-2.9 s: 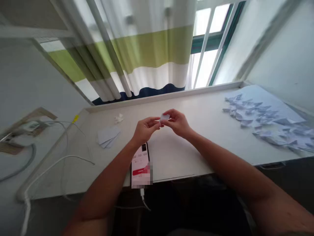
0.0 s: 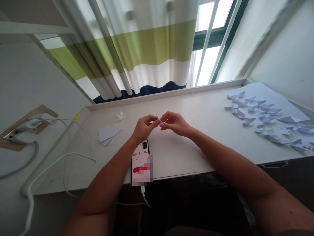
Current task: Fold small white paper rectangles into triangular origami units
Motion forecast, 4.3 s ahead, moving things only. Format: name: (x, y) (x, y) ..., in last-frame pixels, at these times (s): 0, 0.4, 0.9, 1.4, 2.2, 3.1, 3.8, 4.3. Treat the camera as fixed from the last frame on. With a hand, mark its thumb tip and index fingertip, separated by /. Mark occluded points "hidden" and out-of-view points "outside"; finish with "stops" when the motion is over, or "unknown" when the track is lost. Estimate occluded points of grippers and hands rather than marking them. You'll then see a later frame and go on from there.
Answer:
left hand: (162, 121)/(160, 122) (158, 119)/(160, 119) (161, 119)/(160, 121) (161, 121)/(158, 122) (163, 127)/(162, 120) (163, 122)/(159, 119) (164, 124)/(159, 121) (162, 123)/(160, 116)
right hand: (159, 126)/(161, 122) (161, 117)/(163, 121) (161, 122)/(165, 125) (160, 131)/(156, 125) (162, 121)/(162, 123) stops

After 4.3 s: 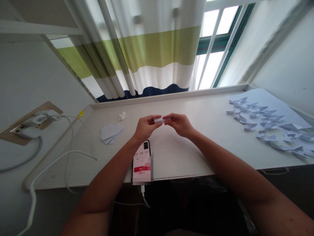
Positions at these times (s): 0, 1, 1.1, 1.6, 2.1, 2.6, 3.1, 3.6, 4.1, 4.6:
left hand: (165, 124)/(162, 117) (162, 117)/(161, 118) (161, 117)/(159, 116) (164, 123)/(162, 118) (164, 121)/(158, 117) (166, 121)/(164, 123) (165, 120)/(163, 125) (165, 120)/(164, 121) stops
right hand: (163, 122)/(162, 120) (164, 122)/(160, 116) (165, 121)/(162, 116) (165, 120)/(164, 119) (165, 119)/(169, 117) (163, 120)/(165, 119) stops

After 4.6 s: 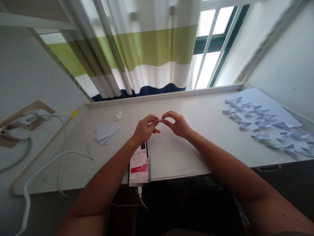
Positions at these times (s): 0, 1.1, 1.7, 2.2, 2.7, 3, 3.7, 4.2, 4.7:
left hand: (161, 121)/(160, 121) (159, 120)/(158, 119) (163, 121)/(160, 122) (162, 121)/(159, 122) (163, 122)/(161, 121) (162, 120)/(158, 120) (162, 121)/(159, 121) (163, 122)/(160, 122) (163, 121)/(158, 114)
right hand: (160, 121)/(161, 121) (160, 121)/(162, 114) (160, 121)/(162, 120) stops

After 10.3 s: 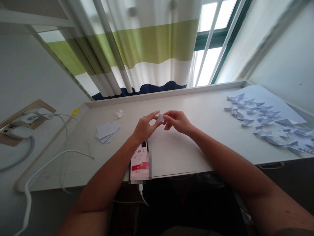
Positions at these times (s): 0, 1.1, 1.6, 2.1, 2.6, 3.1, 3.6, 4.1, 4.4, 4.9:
left hand: (163, 122)/(161, 112) (160, 118)/(162, 114) (164, 121)/(159, 112) (168, 124)/(164, 122) (165, 122)/(163, 122) (161, 117)/(160, 118) (163, 119)/(163, 119) (162, 117)/(159, 118) (163, 117)/(159, 115) (163, 117)/(158, 119)
right hand: (161, 117)/(161, 119) (162, 120)/(157, 118) (163, 119)/(159, 118) (161, 118)/(165, 122) (160, 117)/(164, 122) (160, 124)/(157, 120) (161, 119)/(163, 121) stops

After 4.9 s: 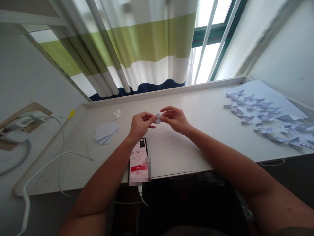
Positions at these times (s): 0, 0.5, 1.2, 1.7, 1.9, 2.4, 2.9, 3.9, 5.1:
left hand: (161, 116)/(156, 118) (161, 118)/(157, 118) (161, 119)/(158, 115) (160, 118)/(156, 120) (160, 117)/(157, 119) (159, 115)/(157, 115) (159, 115)/(156, 113) (160, 116)/(156, 113) (163, 122)/(162, 118)

